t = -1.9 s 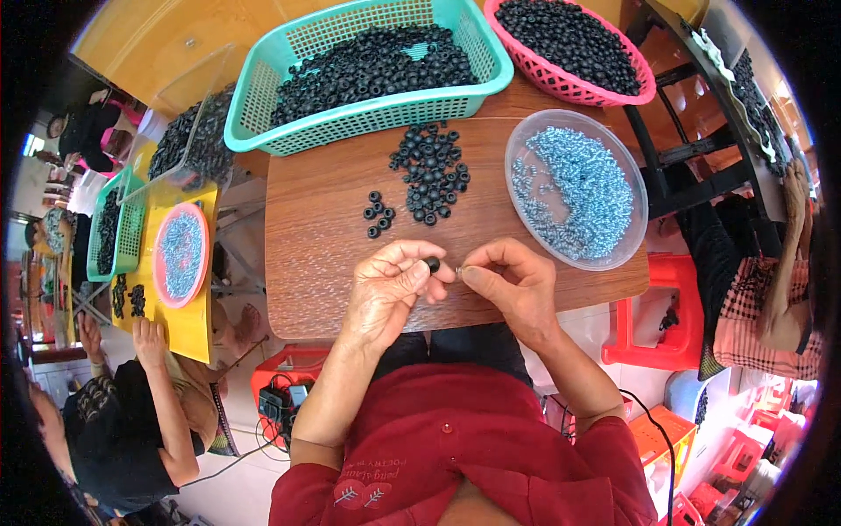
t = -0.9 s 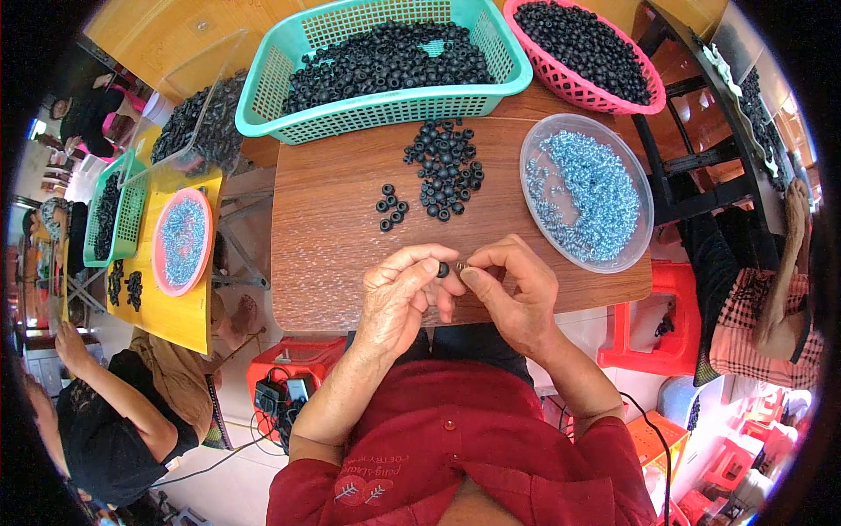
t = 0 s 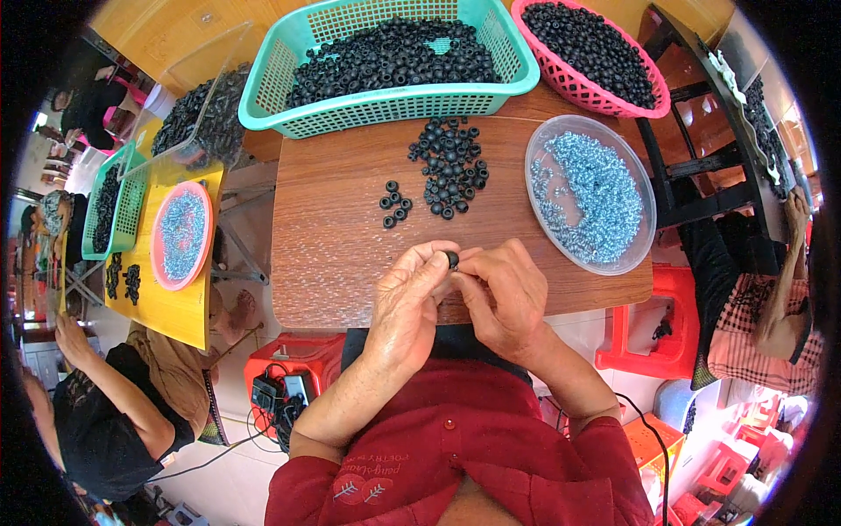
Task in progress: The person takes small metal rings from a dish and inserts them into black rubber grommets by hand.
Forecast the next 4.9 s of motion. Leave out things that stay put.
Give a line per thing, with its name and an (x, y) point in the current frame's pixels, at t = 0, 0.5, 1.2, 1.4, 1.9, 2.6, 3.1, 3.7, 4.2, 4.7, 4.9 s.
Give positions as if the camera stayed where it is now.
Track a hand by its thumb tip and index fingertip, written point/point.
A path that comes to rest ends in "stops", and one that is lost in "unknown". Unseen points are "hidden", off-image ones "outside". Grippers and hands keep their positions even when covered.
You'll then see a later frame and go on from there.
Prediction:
black rubber grommet: (451, 260) (457, 279) (433, 266) (429, 259) (431, 256) (435, 254) (459, 262) (442, 253) (439, 258) (445, 265) (448, 267)
black rubber grommet: (461, 206) (461, 206) (460, 207) (455, 211) (446, 219) stops
black rubber grommet: (448, 213) (448, 213) (448, 213) (440, 226) stops
small black cap: hidden hidden hidden hidden hidden hidden (461, 205) hidden hidden (454, 268) (456, 271)
left hand: (435, 258)/(450, 249) (451, 280)/(457, 272) (426, 268)/(433, 260) (422, 260)/(428, 253) (424, 256)/(430, 251) (430, 255)/(434, 250) (457, 267)/(461, 261) (437, 253)/(441, 247) (432, 260)/(438, 252) (435, 268)/(442, 256) (438, 271)/(444, 258)
right hand: (464, 278)/(470, 270) (465, 287)/(475, 274) (466, 217)/(469, 199) (451, 236)/(452, 220) (465, 213)/(466, 198) (463, 211)/(460, 197) (472, 217)/(471, 198) (481, 224)/(480, 218) (480, 235)/(482, 228) (460, 278)/(460, 264) (462, 281)/(462, 266)

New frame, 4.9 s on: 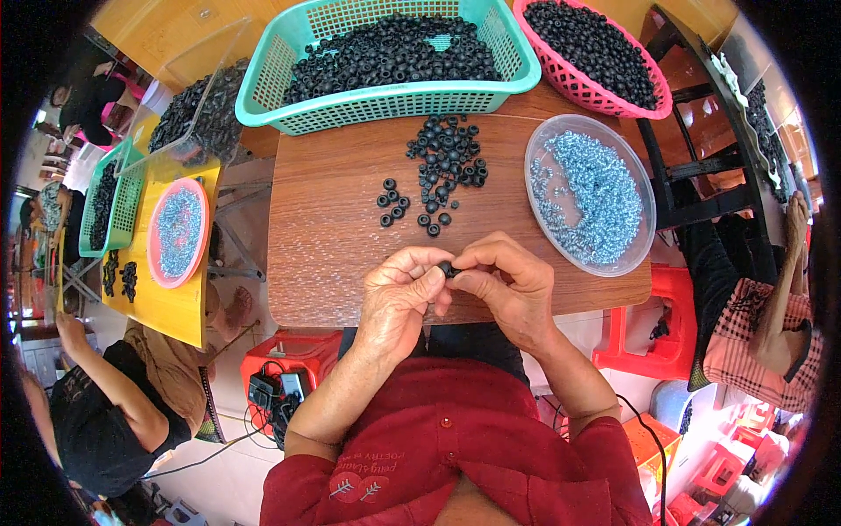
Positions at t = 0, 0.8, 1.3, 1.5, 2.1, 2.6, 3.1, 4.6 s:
black rubber grommet: (445, 268) (445, 274) (449, 280) (451, 285) (462, 289) hidden hidden hidden
black rubber grommet: (444, 220) (444, 220) (444, 220) (444, 220) (444, 220) (444, 220) hidden (472, 257)
left hand: (435, 271)/(442, 259) (437, 277)/(443, 265) (443, 282)/(445, 274) (446, 284)/(450, 277) (452, 282)/(455, 284) (429, 254)/(423, 240) (448, 236)/(447, 218) (462, 254)/(466, 248)
right hand: (460, 282)/(460, 267) (462, 285)/(462, 274) (460, 288)/(453, 259) (460, 298)/(450, 271) (466, 302)/(451, 274) (560, 186)/(557, 170) (622, 59)/(632, 47) (559, 186)/(562, 179)

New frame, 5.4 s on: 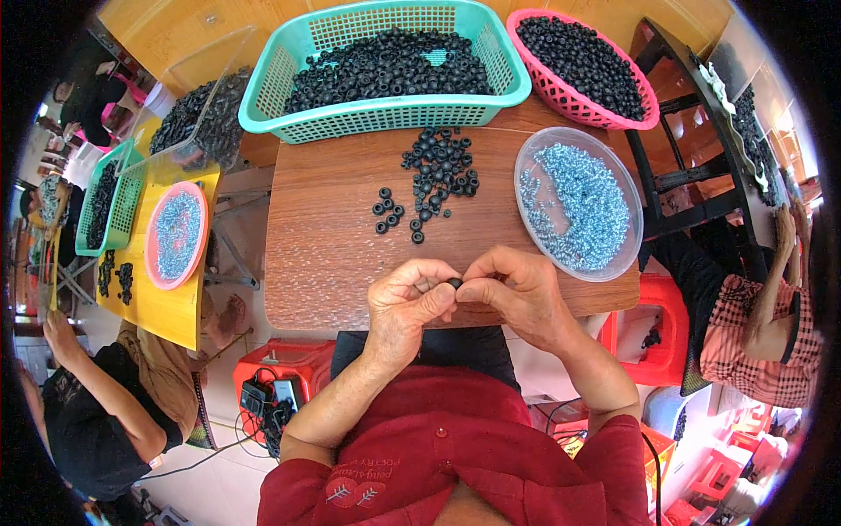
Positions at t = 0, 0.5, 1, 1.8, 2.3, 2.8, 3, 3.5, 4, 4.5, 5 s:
black rubber grommet: (455, 283) (436, 275) (425, 270) (438, 279) (442, 284) (445, 289) (446, 292) (445, 291) (450, 292) (454, 302) (444, 284)
small black cap: (447, 213) (447, 213) (447, 236) (448, 284) (452, 289) (453, 292) (455, 294) hidden hidden hidden hidden
left hand: (449, 287)/(452, 276) (423, 271)/(437, 274) (412, 267)/(425, 267) (429, 275)/(439, 267) (434, 280)/(444, 274) (438, 284)/(446, 281) (439, 286)/(447, 283) (440, 290)/(447, 285) (441, 289)/(448, 286) (448, 298)/(455, 297) (431, 277)/(445, 279)
right hand: (466, 294)/(475, 285) (453, 255)/(460, 259) (454, 222)/(454, 211) (453, 295)/(453, 281) (457, 301)/(461, 289) (457, 305)/(463, 293) (458, 306)/(463, 292) (455, 305)/(461, 294) (460, 305)/(462, 287) (460, 314)/(454, 290) (454, 297)/(445, 277)

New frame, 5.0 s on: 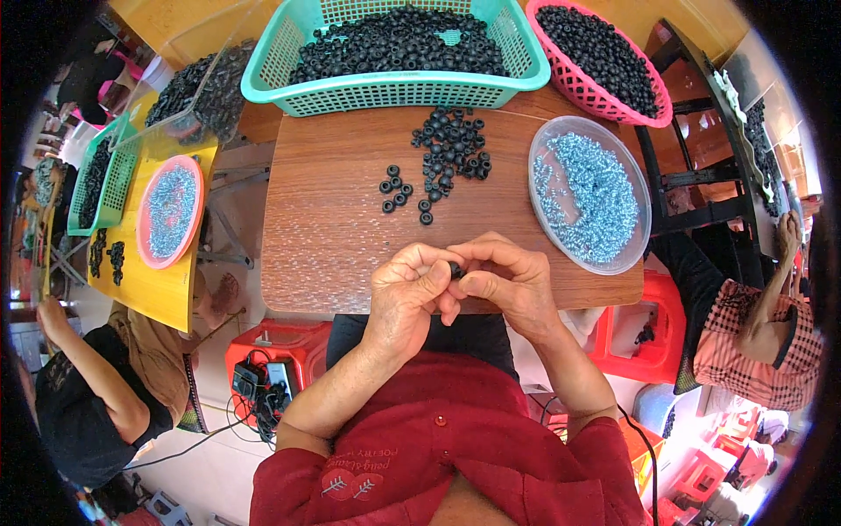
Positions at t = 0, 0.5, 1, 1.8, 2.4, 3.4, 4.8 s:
black rubber grommet: (455, 270) (446, 265) (433, 256) (438, 259) (437, 259) (454, 271) (469, 278)
left hand: (440, 262)/(453, 264) (435, 263)/(444, 258) (419, 254)/(432, 250) (425, 258)/(436, 252) (425, 258)/(434, 250) (443, 269)/(451, 261) (455, 273)/(440, 246)

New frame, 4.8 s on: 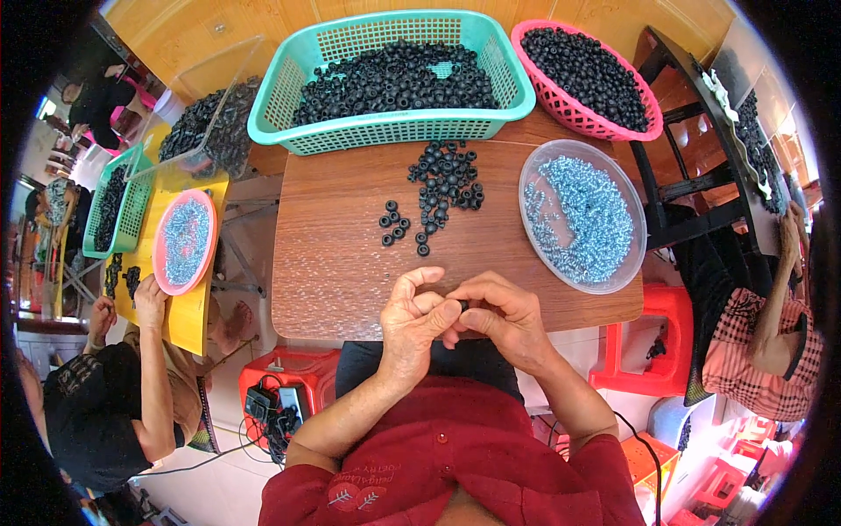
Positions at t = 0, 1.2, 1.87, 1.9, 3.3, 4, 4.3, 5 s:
black rubber grommet: (423, 250) (447, 279) (465, 300) (467, 302) (452, 291) (449, 300) (446, 302) (424, 293)
left hand: (449, 300)/(436, 276) (449, 293)/(441, 273) (457, 307)/(456, 290) (459, 308)/(459, 292) (450, 296)/(452, 285) (448, 309)/(450, 293) (447, 311)/(447, 294) (417, 298)/(427, 285)
right hand: (464, 318)/(454, 298) (497, 268)/(496, 254) (474, 305)/(473, 293) (478, 305)/(477, 293) (516, 258)/(517, 247) (462, 311)/(464, 296) (456, 313)/(459, 301) (454, 253)/(459, 241)

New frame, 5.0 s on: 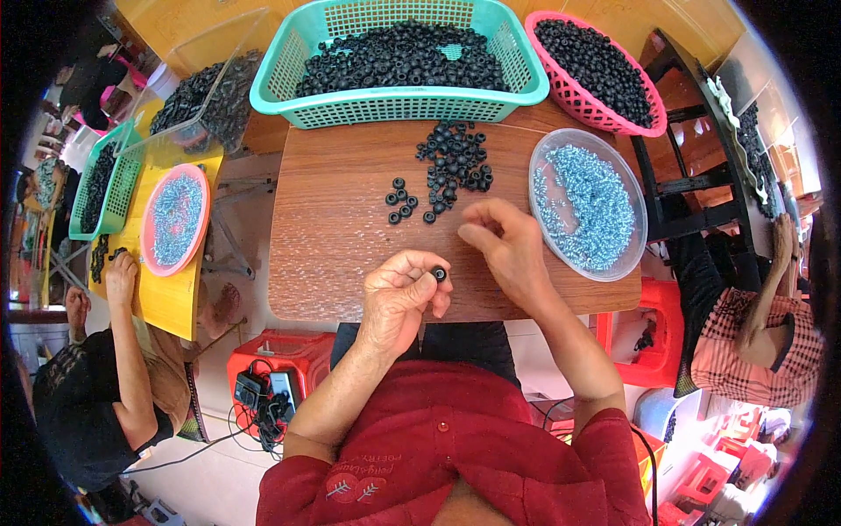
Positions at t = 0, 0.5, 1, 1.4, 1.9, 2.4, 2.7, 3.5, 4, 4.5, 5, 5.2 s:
black rubber grommet: (438, 274) (438, 268) (438, 262) (448, 272) (449, 274) (453, 277) (455, 280) (469, 294) (485, 266) hidden hidden hidden
small black cap: hidden hidden (454, 266) (456, 273) (458, 275) (462, 278) (464, 281) hidden hidden hidden hidden hidden
right hand: (465, 234)/(469, 223) (452, 215)/(456, 206) (465, 277)/(471, 268) (462, 283)/(467, 274) (462, 282)/(462, 275) (465, 282)/(468, 276) (470, 287)/(470, 280) (473, 300)/(467, 285) (488, 274)/(478, 261) (638, 111)/(634, 113) (581, 186)/(583, 177) (570, 215)/(566, 206)

